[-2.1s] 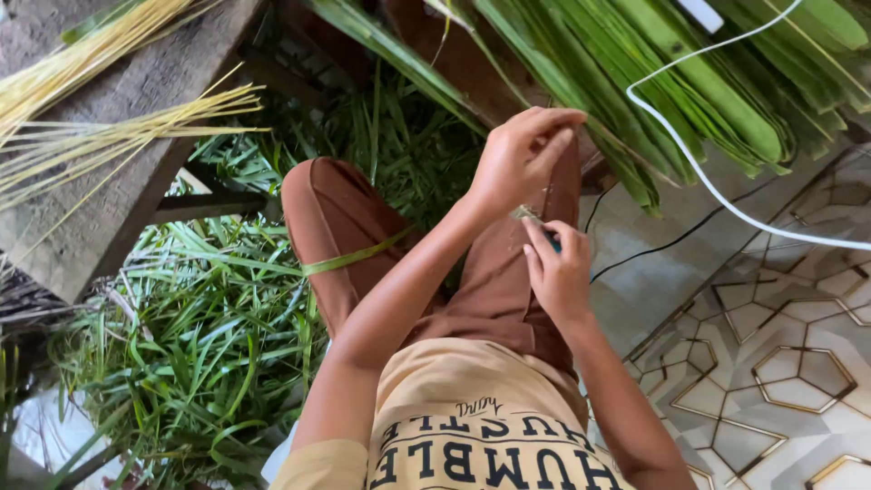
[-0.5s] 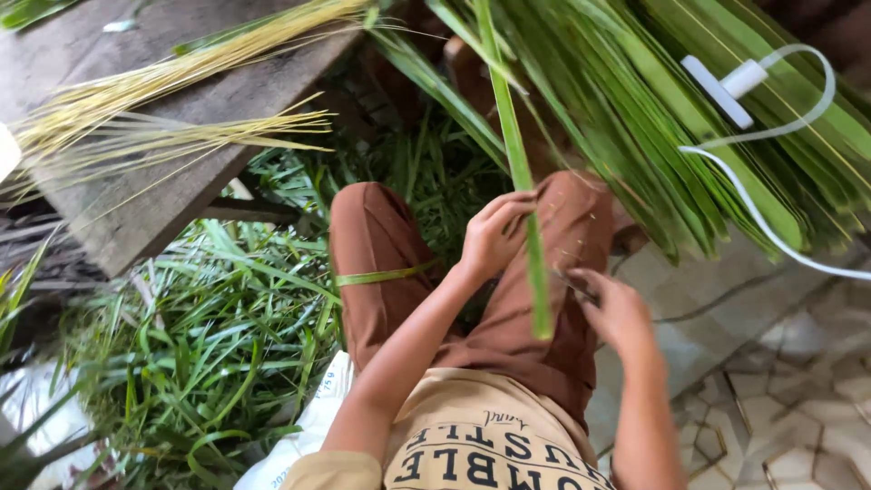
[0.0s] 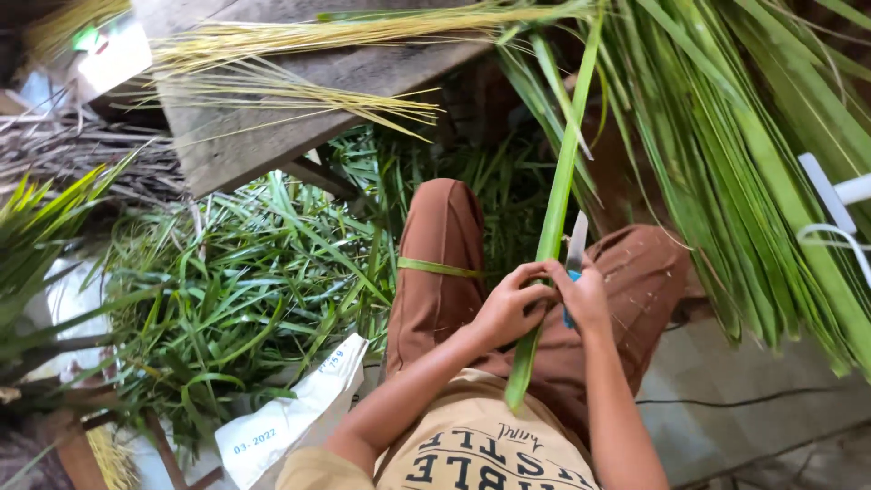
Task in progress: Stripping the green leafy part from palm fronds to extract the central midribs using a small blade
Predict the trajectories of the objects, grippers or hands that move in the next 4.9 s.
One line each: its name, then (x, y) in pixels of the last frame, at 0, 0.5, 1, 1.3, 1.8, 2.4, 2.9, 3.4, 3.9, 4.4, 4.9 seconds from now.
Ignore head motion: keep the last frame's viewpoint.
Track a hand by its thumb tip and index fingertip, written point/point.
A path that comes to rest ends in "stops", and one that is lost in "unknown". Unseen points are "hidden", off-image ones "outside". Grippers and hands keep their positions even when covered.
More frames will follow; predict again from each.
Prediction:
small knife with blue handle: (574, 264) (607, 237) (565, 288) (547, 304) (544, 304) (559, 304) (587, 300) (566, 307) (586, 280) (590, 280) (571, 290)
long green palm leaflet with midrib: (561, 191) (622, 170) (592, 160) (624, 185) (623, 187) (609, 180) (606, 205) (594, 196) (618, 213) (618, 217) (595, 225)
left hand: (544, 305)/(554, 296) (501, 329)/(513, 311) (516, 274)/(521, 269) (535, 288)/(536, 277) (530, 284)/(534, 288) (530, 295)/(533, 311) (531, 319)/(524, 325) (550, 315)/(538, 268) (492, 323)/(498, 284) (493, 320)/(499, 296) (513, 306)/(522, 279)
right hand: (541, 264)/(554, 254) (567, 238)/(574, 231) (569, 277)/(566, 259) (541, 298)/(550, 259) (542, 305)/(548, 266) (559, 291)/(560, 262) (592, 274)/(598, 246) (561, 281)/(571, 252) (584, 268)/(598, 237) (591, 264)/(605, 234) (569, 276)/(579, 245)

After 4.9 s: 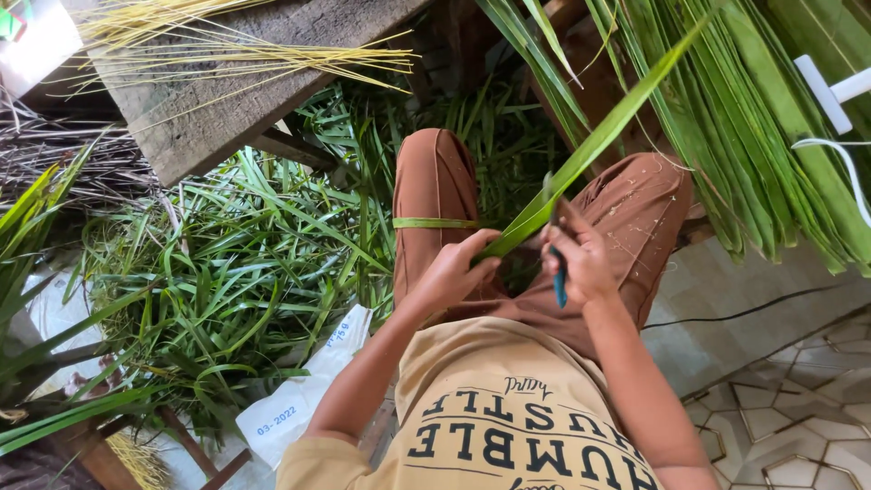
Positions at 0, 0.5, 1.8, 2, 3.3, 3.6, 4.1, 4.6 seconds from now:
small knife with blue handle: (555, 242) (542, 249) (557, 231) (564, 227) (530, 248) (527, 253) (517, 256) (518, 260)
long green palm leaflet with midrib: (572, 170) (557, 175) (527, 220) (507, 228) (482, 184) (499, 194) (510, 207) (525, 213)
left hand: (497, 266)/(503, 237) (507, 254)/(513, 223) (487, 266)/(499, 251) (450, 281)/(463, 265) (460, 211)/(480, 204) (480, 219)/(476, 209) (490, 229)/(477, 228) (496, 241)/(500, 249)
right hand: (551, 229)/(558, 195) (538, 237)/(546, 202) (555, 222)/(565, 182) (561, 213)/(575, 173) (524, 249)/(515, 218) (523, 245)/(526, 194) (513, 246)/(509, 197) (513, 259)/(505, 213)

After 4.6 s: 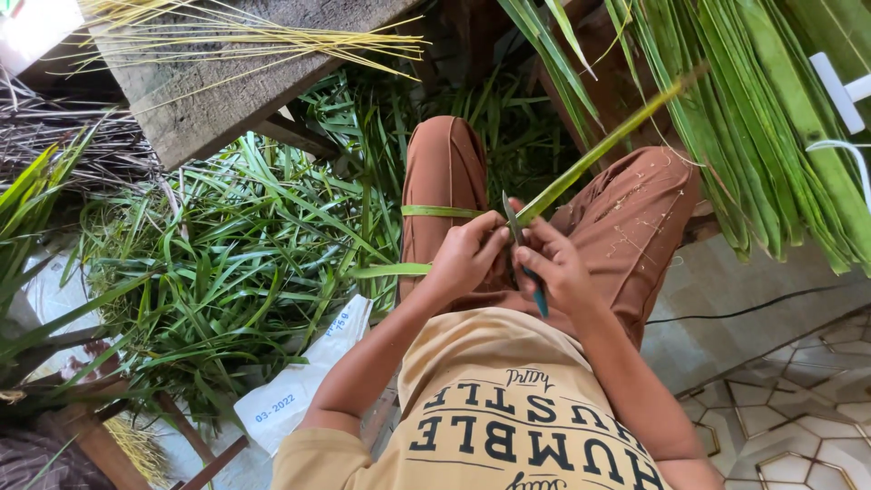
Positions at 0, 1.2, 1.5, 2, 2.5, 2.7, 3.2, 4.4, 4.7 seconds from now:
small knife with blue handle: (524, 255) (550, 246) (588, 201) (579, 192) (537, 239) (571, 215) (610, 204) (528, 263) (534, 256)
long green palm leaflet with midrib: (533, 207) (535, 222) (520, 230) (472, 216) (502, 223) (489, 233) (446, 223) (527, 236) (526, 228)
left hand: (503, 234)/(507, 242) (508, 239)/(509, 255) (477, 261)/(477, 275) (450, 234)/(452, 244) (481, 231)/(478, 250) (463, 248)/(460, 264) (432, 229)/(436, 236) (511, 227)/(505, 246) (513, 224)/(517, 237)
right hand: (520, 253)/(513, 207) (547, 240)/(540, 200) (585, 202)/(586, 157) (569, 183)/(579, 136) (532, 233)/(525, 189) (569, 202)/(567, 160) (617, 181)/(633, 145) (525, 261)/(517, 240) (528, 249)/(523, 216)

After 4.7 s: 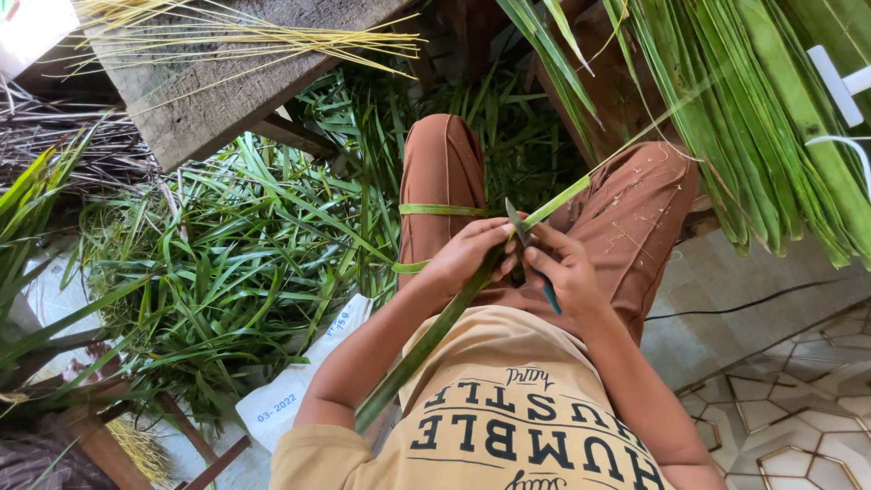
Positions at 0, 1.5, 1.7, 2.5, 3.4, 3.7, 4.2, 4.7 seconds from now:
small knife with blue handle: (532, 255) (548, 239) (583, 215) (544, 253) (600, 218) (549, 251) (532, 260) (539, 253)
long green palm leaflet with midrib: (524, 226) (517, 224) (509, 228) (510, 226) (543, 215) (549, 200) (572, 196) (575, 188)
left hand: (511, 223)/(515, 235) (492, 241)/(492, 264) (477, 247)/(477, 268) (488, 239)/(484, 261) (500, 248)/(504, 264) (508, 240)/(514, 247) (509, 237)/(513, 251) (516, 235)/(521, 252)
right hand: (526, 248)/(521, 215) (545, 228)/(545, 188) (576, 204)/(583, 163) (533, 243)/(528, 196) (604, 201)/(597, 159) (544, 238)/(535, 204) (525, 253)/(517, 227) (533, 247)/(528, 220)

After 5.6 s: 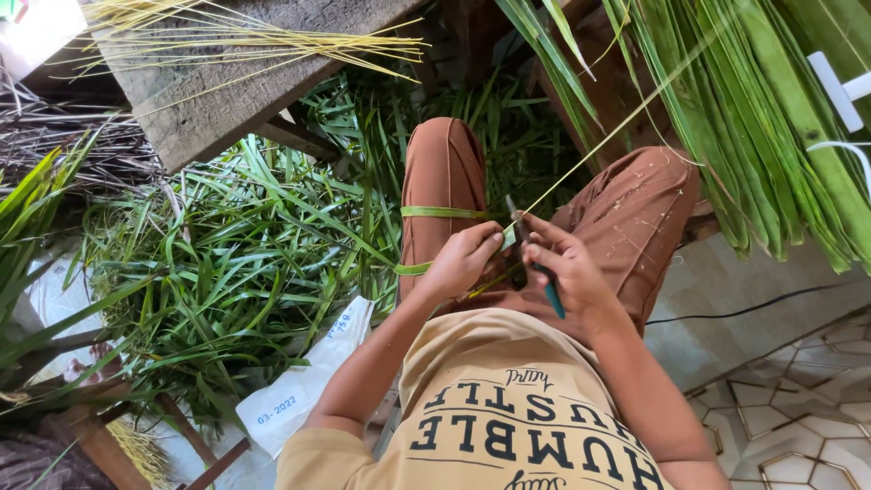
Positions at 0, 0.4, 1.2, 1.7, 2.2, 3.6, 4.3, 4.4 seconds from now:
small knife with blue handle: (533, 257) (576, 242) (546, 254) (529, 266) (535, 261) (571, 229) (534, 260) (537, 263)
long green palm leaflet with midrib: (561, 182) (561, 176) (566, 182) (575, 170) (572, 169) (586, 169) (584, 162) (586, 159)
left hand: (497, 237)/(504, 248) (482, 246)/(487, 261) (500, 240)/(506, 244) (501, 244)/(504, 252) stops
right hand: (530, 247)/(525, 208) (571, 221)/(569, 177) (542, 239)/(535, 200) (523, 257)/(517, 224) (531, 254)/(524, 222) (571, 210)/(567, 174) (527, 251)/(521, 224) (529, 254)/(520, 222)

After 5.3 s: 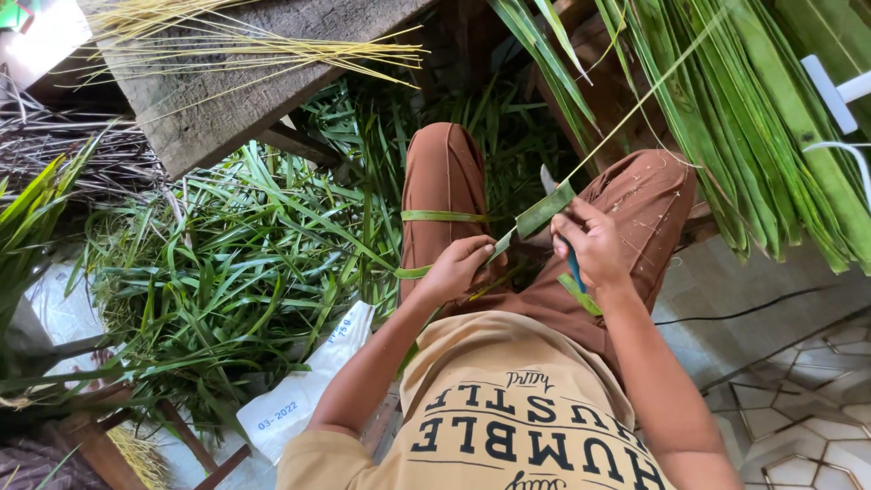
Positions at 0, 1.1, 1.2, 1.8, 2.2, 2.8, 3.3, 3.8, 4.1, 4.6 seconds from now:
small knife with blue handle: (563, 230) (540, 261) (532, 266) (583, 225) (554, 244) (530, 263) (537, 270) (547, 250) (595, 214) (537, 257)
long green palm leaflet with midrib: (582, 165) (573, 155) (582, 156) (586, 160) (594, 160) (611, 148) (597, 147) (587, 143) (580, 139) (615, 134)
left hand: (490, 248)/(503, 253) (490, 242)/(499, 246) (493, 244)/(503, 249) (496, 246)/(502, 242) (508, 243)/(514, 238) (509, 235)/(515, 241) (505, 238)/(499, 257) (507, 245)/(521, 241) (486, 254)/(495, 238) (488, 248)/(504, 218)
right hand: (556, 217)/(555, 193) (533, 247)/(528, 204) (528, 256)/(522, 219) (579, 205)/(580, 167) (550, 226)/(543, 189) (524, 253)/(518, 223) (532, 261)/(517, 231) (543, 235)/(543, 202) (593, 195)/(600, 158) (532, 242)/(528, 209)

